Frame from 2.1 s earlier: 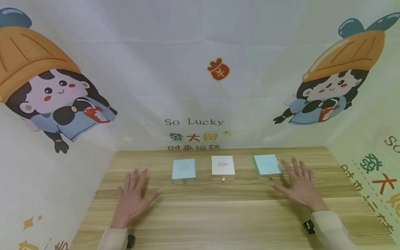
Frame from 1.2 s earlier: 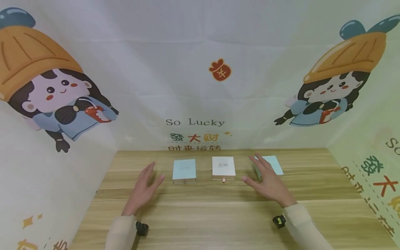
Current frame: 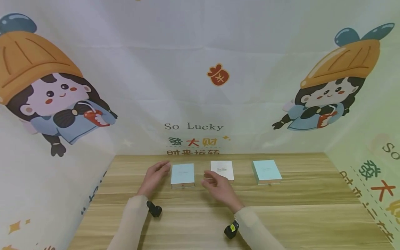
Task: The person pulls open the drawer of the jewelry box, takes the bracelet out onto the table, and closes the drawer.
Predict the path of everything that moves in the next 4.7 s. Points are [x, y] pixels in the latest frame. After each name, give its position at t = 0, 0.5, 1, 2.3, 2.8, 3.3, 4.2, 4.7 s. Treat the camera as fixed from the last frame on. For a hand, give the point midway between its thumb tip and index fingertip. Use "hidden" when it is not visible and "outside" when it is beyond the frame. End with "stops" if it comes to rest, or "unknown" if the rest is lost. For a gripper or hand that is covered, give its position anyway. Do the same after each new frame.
light blue jewelry box with drawer: [182, 175] [182, 175] [182, 174] [178, 184] [178, 190] [178, 196] stops
left hand: [167, 160] [171, 161] [172, 162] [164, 180] [164, 189] [166, 197] [170, 185] [181, 187]
right hand: [198, 173] [189, 175] [188, 175] [189, 177] [189, 178] [187, 179] [190, 182] [190, 190]

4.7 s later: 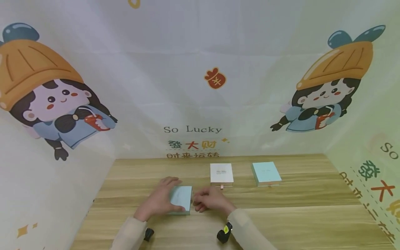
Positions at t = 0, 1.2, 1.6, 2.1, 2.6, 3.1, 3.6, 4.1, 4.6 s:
right hand: [190, 193] [188, 194] [188, 194] [188, 195] [190, 195] [195, 195] [200, 195] [203, 196] [208, 195]

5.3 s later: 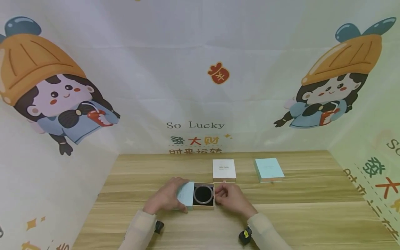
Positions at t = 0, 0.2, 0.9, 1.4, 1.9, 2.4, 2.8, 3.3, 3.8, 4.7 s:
translucent bangle bracelet: [203, 194] [203, 194] [203, 194] [202, 196] [202, 196] [202, 196] [203, 196] [203, 196] [203, 199] [184, 240]
right hand: [210, 191] [210, 189] [200, 191] [197, 193] [195, 195] [195, 195] [196, 195] [195, 193] [192, 196] [176, 236]

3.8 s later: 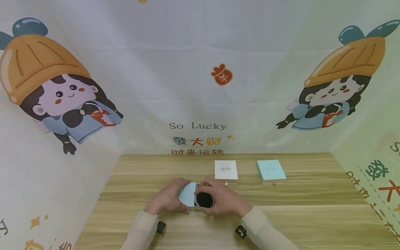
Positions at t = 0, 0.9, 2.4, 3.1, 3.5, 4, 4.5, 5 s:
translucent bangle bracelet: [205, 200] [185, 240] [183, 243] stops
right hand: [194, 196] [177, 236] [186, 213] [209, 179] [215, 186] [213, 194] stops

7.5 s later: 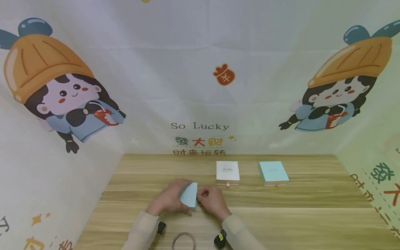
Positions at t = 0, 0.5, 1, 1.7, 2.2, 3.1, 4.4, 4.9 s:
light blue jewelry box with drawer: [189, 196] [186, 197] [183, 196] [183, 196] [184, 196] [183, 195] [179, 191] [179, 191]
left hand: [188, 191] [185, 186] [176, 188] [174, 190] [172, 189] [172, 179] [185, 163] [203, 158]
right hand: [194, 192] [193, 185] [191, 184] [189, 187] [192, 189] [190, 199] [212, 176] [226, 168]

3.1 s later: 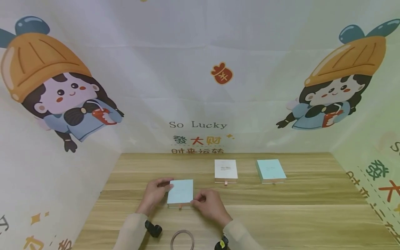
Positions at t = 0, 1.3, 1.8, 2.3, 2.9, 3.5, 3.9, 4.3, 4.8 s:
white jewelry box with drawer: [226, 170] [226, 170] [226, 170] [225, 170] [226, 170] [224, 171] [222, 173] [220, 175] [219, 180]
left hand: [170, 178] [184, 161] [201, 156] [212, 156] [214, 159] [211, 163] [208, 168] [206, 172] [205, 178]
right hand: [189, 197] [210, 175] [224, 167] [226, 168] [227, 169] [226, 170] [226, 171] [225, 171] [222, 171]

